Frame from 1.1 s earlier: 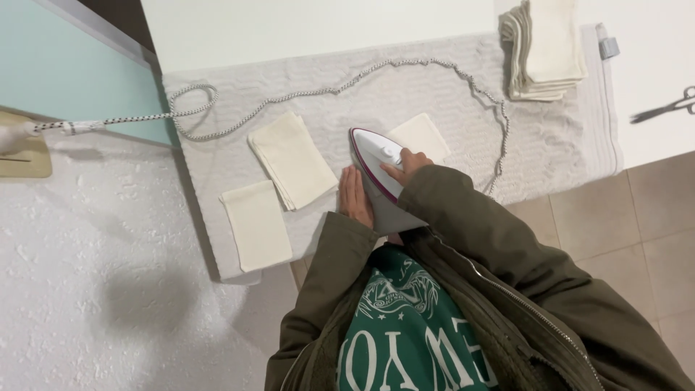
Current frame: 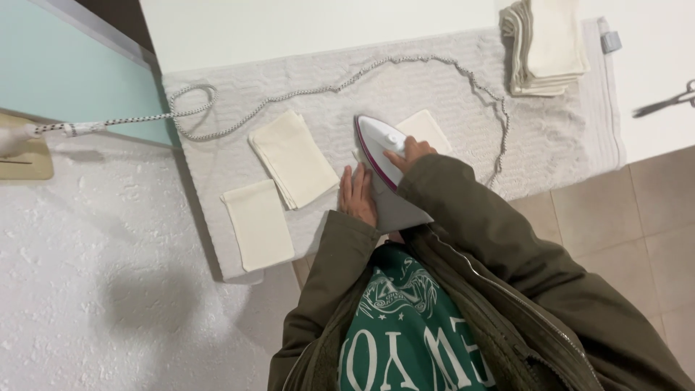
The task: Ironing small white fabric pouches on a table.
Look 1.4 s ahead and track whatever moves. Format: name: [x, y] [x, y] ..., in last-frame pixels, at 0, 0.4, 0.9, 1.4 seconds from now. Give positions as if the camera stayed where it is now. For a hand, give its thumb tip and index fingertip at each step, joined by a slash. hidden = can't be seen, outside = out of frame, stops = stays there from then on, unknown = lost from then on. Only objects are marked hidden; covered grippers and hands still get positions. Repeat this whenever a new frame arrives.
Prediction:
white and purple corded iron: [389, 155] [401, 152] [415, 156] [428, 149]
left hand: [368, 197]/[369, 170] [369, 198]/[369, 171] [368, 198]/[368, 170] [379, 187]/[370, 167]
right hand: [384, 154]/[407, 151] [397, 150]/[420, 147] [413, 148]/[435, 144] [426, 141]/[448, 141]

